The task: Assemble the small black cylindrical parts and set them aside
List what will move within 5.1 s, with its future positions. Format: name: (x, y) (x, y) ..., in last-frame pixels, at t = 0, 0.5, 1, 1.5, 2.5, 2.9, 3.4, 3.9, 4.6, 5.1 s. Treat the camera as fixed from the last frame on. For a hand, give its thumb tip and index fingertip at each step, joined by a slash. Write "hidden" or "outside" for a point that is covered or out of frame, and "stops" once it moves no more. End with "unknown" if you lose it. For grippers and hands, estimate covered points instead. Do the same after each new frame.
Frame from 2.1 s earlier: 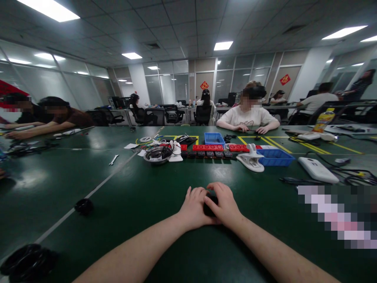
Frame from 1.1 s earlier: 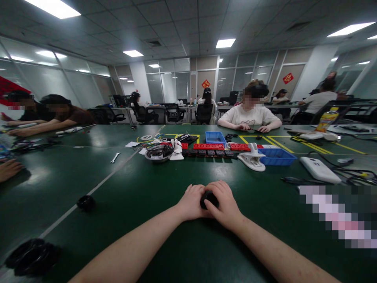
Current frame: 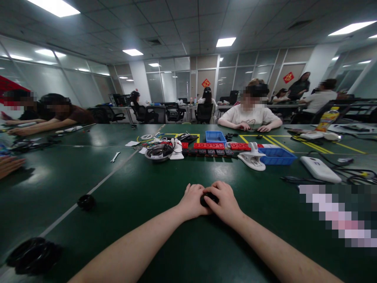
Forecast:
small black cylindrical threaded fitting: (209, 200) (206, 204) (211, 200) (208, 201) (213, 204) (213, 207) (212, 202) (208, 207) (214, 207) (212, 215)
left hand: (213, 211)/(209, 195) (211, 212)/(211, 196) (220, 216)/(211, 194) (212, 214)/(212, 200) (220, 221)/(212, 185) (225, 221)/(207, 198) (214, 208)/(207, 201) (214, 220)/(216, 204) (216, 217)/(211, 206) (218, 232)/(220, 213)
right hand: (207, 197)/(204, 193) (211, 204)/(203, 206) (207, 195)/(213, 193) (212, 201)/(207, 198) (226, 183)/(223, 182) (216, 198)/(221, 194) (212, 201)/(217, 197) (215, 202)/(207, 199) (211, 206)/(214, 202) (219, 214)/(211, 215)

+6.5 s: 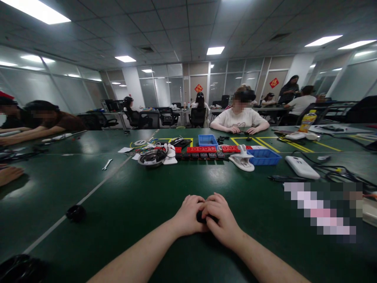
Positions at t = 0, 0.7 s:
right hand: (209, 218)/(204, 221) (203, 211)/(209, 207)

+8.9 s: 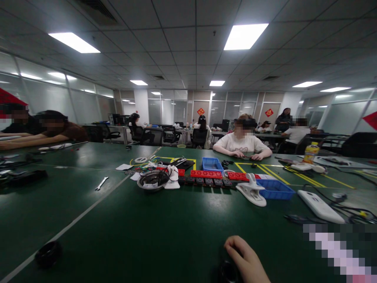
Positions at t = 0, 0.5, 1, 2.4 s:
small black cylindrical threaded fitting: (229, 272) (229, 272) hidden (216, 265)
right hand: (227, 244)/(226, 251) (226, 245)/(227, 253) (232, 240)/(229, 248) (213, 266)/(215, 256)

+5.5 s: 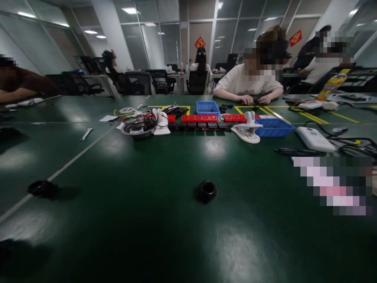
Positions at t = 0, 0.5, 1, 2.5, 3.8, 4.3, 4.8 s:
small black cylindrical threaded fitting: (206, 191) (206, 191) (206, 191) (205, 191) (204, 169) (206, 168) (208, 167)

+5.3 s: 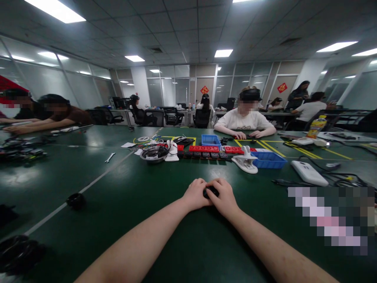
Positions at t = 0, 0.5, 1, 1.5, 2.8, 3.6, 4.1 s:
left hand: (214, 201)/(210, 190) (213, 204)/(212, 191) (216, 205)/(209, 187) (211, 201)/(209, 191) (212, 203)/(211, 189) (216, 209)/(210, 191) (212, 203)/(208, 190)
right hand: (209, 190)/(206, 187) (212, 193)/(205, 191) (208, 187)/(212, 180) (211, 190)/(207, 188) (210, 190)/(207, 188) (207, 188)/(211, 187) (208, 188)/(208, 185)

